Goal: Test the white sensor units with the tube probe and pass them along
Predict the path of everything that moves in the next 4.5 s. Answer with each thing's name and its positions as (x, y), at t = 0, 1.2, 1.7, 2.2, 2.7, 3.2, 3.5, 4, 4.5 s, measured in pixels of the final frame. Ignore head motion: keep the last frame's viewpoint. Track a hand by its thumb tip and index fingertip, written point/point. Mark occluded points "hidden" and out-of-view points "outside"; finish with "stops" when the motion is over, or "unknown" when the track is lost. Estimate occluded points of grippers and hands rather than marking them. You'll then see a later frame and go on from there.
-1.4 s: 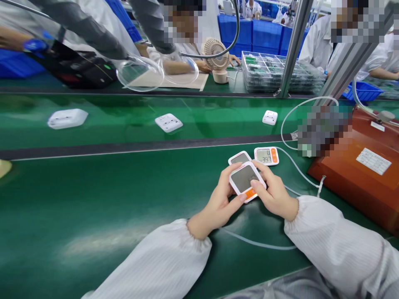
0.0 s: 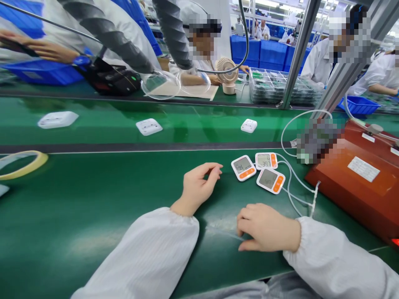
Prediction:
white sensor unit with orange buttons: (3, 190) hidden hidden (174, 174) (236, 182) (238, 191) (241, 194) stops
translucent probe tube: (232, 236) (230, 200) (227, 193) (269, 234) (266, 224) (252, 227) stops
right hand: (238, 256)/(241, 234) (247, 210)/(237, 211) (251, 204)/(233, 200) (257, 197)/(245, 185) (259, 190)/(252, 190) (254, 201)/(252, 206) stops

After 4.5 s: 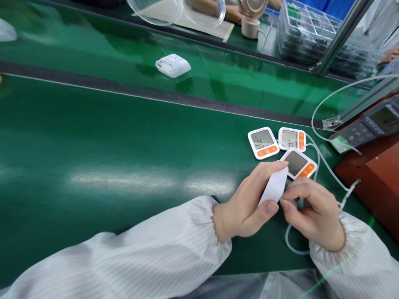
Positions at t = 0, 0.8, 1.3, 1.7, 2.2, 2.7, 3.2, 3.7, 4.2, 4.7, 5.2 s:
white sensor unit with orange buttons: (274, 185) (273, 184) (274, 185) (273, 181) (273, 183) (275, 183) (265, 171) (279, 172) stops
translucent probe tube: (287, 242) (287, 243) (289, 247) (290, 245) (289, 245) (292, 245) (298, 228) stops
left hand: (277, 214)/(289, 166) (280, 210)/(289, 165) (278, 206)/(287, 165) (276, 202)/(285, 162) (277, 205)/(285, 164) (272, 200)/(288, 163) (281, 174)/(265, 150) (280, 190)/(279, 148) (281, 193)/(280, 152) stops
right hand: (283, 197)/(284, 204) (282, 195)/(283, 203) (284, 197)/(285, 204) (287, 193)/(283, 200) (284, 195)/(282, 203) (285, 192)/(286, 198) (283, 188)/(282, 162) (288, 184)/(289, 150) stops

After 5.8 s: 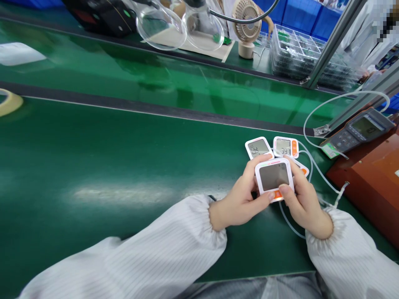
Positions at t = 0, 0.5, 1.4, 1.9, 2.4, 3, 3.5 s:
white sensor unit with orange buttons: (274, 179) (275, 179) (259, 187) stops
left hand: (275, 195)/(273, 158) (275, 195)/(274, 158) (247, 154)/(253, 153) (238, 140)/(241, 142) (225, 129)/(227, 128) (234, 141)/(234, 136) (234, 142)/(234, 136)
right hand: (280, 185)/(279, 158) (280, 185)/(280, 158) (267, 192)/(263, 170) (280, 180)/(275, 175) outside outside outside

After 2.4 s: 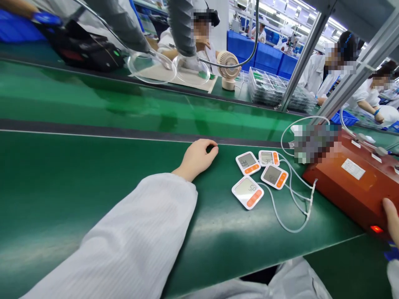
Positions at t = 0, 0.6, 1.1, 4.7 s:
left hand: (216, 148)/(217, 147) (224, 157)/(223, 154) (224, 158)/(223, 154) (251, 172)/(246, 160)
right hand: (385, 198)/outside (387, 203)/outside (386, 204)/outside (345, 204)/(359, 193)

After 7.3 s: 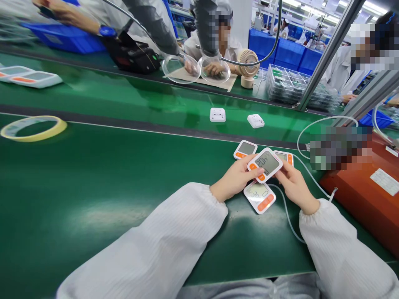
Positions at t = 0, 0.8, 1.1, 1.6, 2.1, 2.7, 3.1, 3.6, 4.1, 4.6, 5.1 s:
white sensor unit with orange buttons: (265, 164) (234, 138) (227, 143) (235, 146) stops
white sensor unit with orange buttons: (284, 159) (284, 159) (284, 159) (284, 159) (284, 159) (284, 159) (283, 159) (285, 158) (267, 166) (268, 170) (237, 136)
white sensor unit with orange buttons: (259, 197) (259, 195) (259, 201) (258, 207) (268, 170) (253, 151) (211, 136) (213, 142) stops
translucent probe tube: (291, 226) (291, 226) (291, 226) (291, 226) (290, 218) (268, 227) stops
left hand: (267, 170)/(269, 160) (238, 145)/(235, 140) (224, 145)/(226, 146) (236, 147)/(238, 148) (273, 179)/(270, 169) (255, 162)/(253, 152) (211, 139)/(211, 136) (236, 149)/(236, 147) (266, 165)/(268, 163) (271, 173)/(269, 169) (241, 148)/(234, 134)
right hand: (274, 170)/(268, 161) (258, 194)/(258, 177) (257, 202)/(259, 187) (251, 217)/(251, 195) (279, 170)/(270, 172) (267, 181)/(264, 180) (281, 166)/(287, 150) (277, 166)/(288, 153) (274, 175)/(271, 159) (273, 172)/(269, 176) (281, 163)/(288, 154)

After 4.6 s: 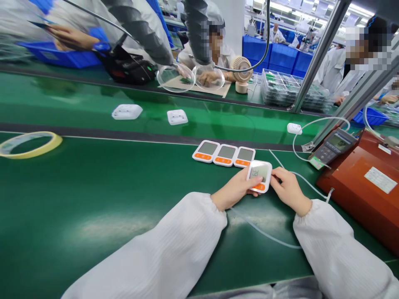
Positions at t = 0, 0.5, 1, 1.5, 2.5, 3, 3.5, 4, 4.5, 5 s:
white sensor unit with orange buttons: (225, 154) (225, 154) (225, 154) (225, 154) (225, 154) (243, 144) (225, 118) (218, 110) stops
white sensor unit with orange buttons: (244, 156) (244, 156) (244, 156) (244, 156) (244, 156) (247, 157) (234, 127) (233, 113) stops
white sensor unit with orange buttons: (259, 176) (226, 144) (188, 144) (197, 142) (214, 109) (243, 99) stops
white sensor unit with orange buttons: (206, 151) (206, 151) (206, 151) (215, 149) (227, 113) (199, 109) stops
translucent probe tube: (263, 172) (263, 172) (259, 177) (261, 180) (270, 166) (269, 171) (263, 170) (263, 172) (264, 179) (260, 179)
left hand: (266, 177)/(265, 173) (234, 154)/(228, 140) (179, 144)/(180, 144) (219, 159)/(210, 143) (230, 117)/(214, 112) (249, 164)/(245, 149) (235, 134)/(226, 123) (235, 138)/(230, 131) (237, 164)/(235, 157) (238, 165)/(236, 158)
right hand: (269, 176)/(266, 180) (277, 166)/(284, 156) (258, 187)/(269, 194) (252, 194)/(261, 199) (253, 189)/(257, 192) (254, 190)/(258, 192) stops

